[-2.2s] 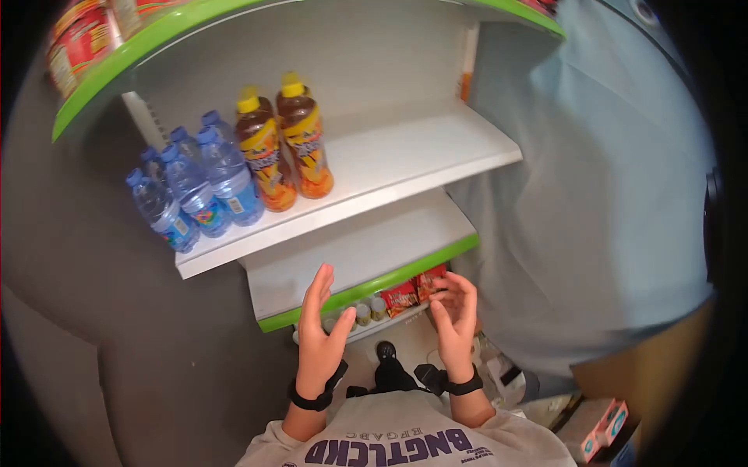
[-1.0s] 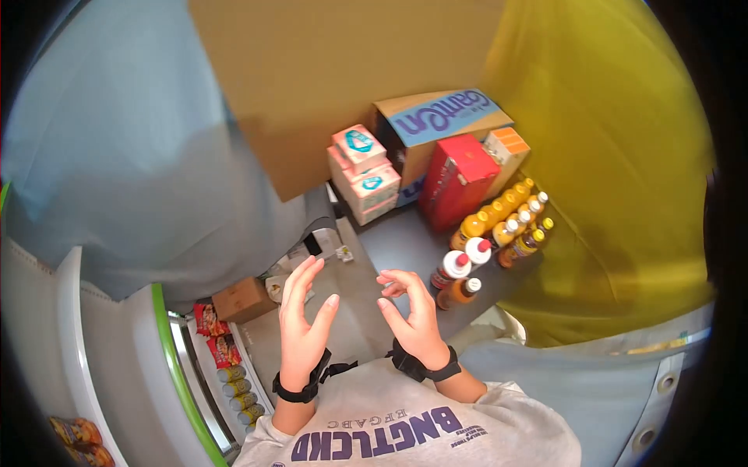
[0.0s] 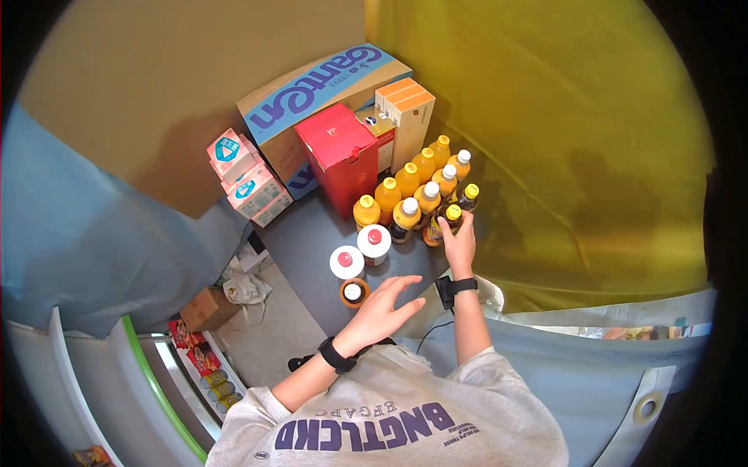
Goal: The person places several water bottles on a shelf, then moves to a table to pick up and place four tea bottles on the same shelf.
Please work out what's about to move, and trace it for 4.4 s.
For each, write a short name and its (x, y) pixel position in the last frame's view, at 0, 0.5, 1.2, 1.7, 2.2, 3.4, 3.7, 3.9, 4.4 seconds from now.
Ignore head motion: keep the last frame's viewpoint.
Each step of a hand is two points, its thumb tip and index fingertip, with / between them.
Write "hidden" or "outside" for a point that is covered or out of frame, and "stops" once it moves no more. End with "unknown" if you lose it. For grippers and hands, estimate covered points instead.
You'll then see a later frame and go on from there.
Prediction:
iced tea bottle with yellow cap: (442, 226) (417, 269) (416, 288) (391, 324) (215, 355) (115, 435) (96, 425) (87, 423) (77, 428)
left hand: (421, 303)/(417, 278) (423, 304)/(410, 278) (412, 312)/(398, 274) (381, 373)/(370, 304) (208, 397)/(167, 348) (119, 443)/(106, 441) (100, 431)/(93, 437) (92, 427)/(89, 438) (87, 419)/(83, 434)
right hand: (441, 219)/(460, 212) (419, 270)/(426, 254) (406, 308)/(424, 276) (382, 374)/(403, 303) (236, 400)/(232, 346) (126, 438)/(111, 429) (106, 429)/(96, 423) (96, 426)/(87, 420) (86, 427)/(78, 420)

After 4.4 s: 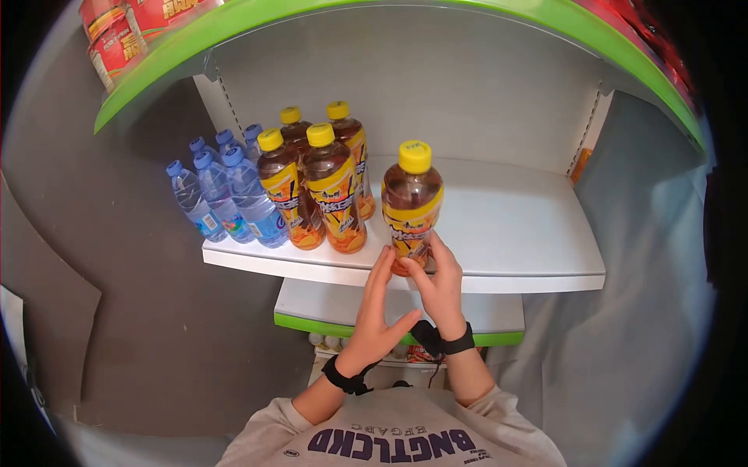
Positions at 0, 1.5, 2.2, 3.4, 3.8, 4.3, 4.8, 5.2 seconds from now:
iced tea bottle with yellow cap: (411, 210) (403, 187) (393, 169) stops
left hand: (414, 309)/(389, 251) (428, 289)/(399, 234) unknown
right hand: (405, 260)/(427, 229) (408, 258)/(425, 222) (394, 257)/(410, 217) (461, 405)/(466, 398) outside outside unknown

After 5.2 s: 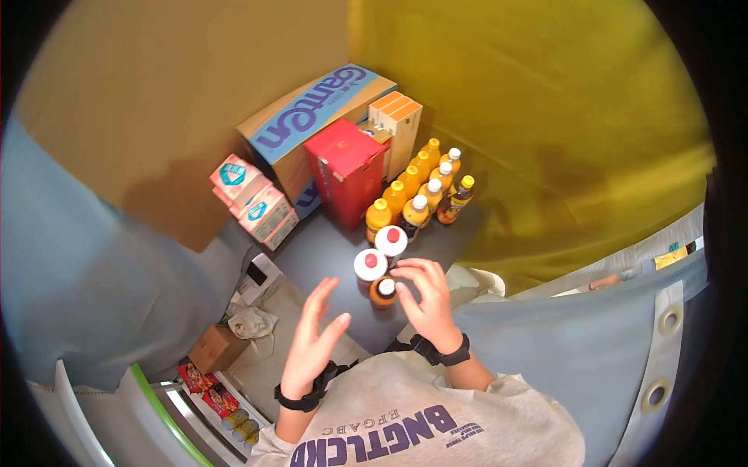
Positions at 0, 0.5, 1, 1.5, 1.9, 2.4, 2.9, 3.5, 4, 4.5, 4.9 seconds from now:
iced tea bottle with yellow cap: (456, 200) (458, 198) (448, 228) (450, 267) (458, 279) (280, 347) (174, 433) outside outside hidden hidden
left hand: (346, 319)/(335, 280) (469, 282)/(460, 261) (465, 270)/(448, 260) (459, 287)/(437, 269) (468, 301)/(444, 261) (265, 373)/(257, 337) (174, 453)/(160, 430) outside outside unknown
right hand: (399, 286)/(397, 273) (462, 188)/(477, 179) (451, 222)/(455, 208) (451, 265)/(454, 249) (473, 288)/(475, 241) (319, 381)/(308, 342) (211, 459)/(187, 430) outside outside unknown

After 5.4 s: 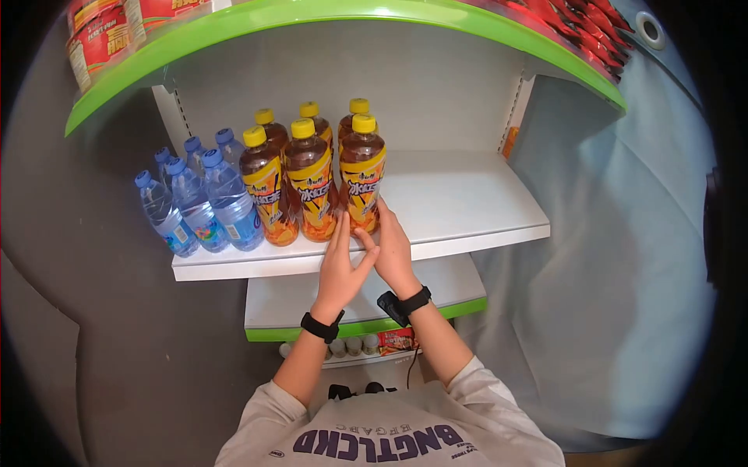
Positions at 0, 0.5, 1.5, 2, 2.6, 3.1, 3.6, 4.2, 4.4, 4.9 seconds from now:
left hand: (374, 249)/(342, 213) (329, 320)/(305, 282) (375, 435)/(378, 402) outside unknown
right hand: (356, 234)/(380, 200) (394, 328)/(409, 308) outside/(422, 460) outside unknown

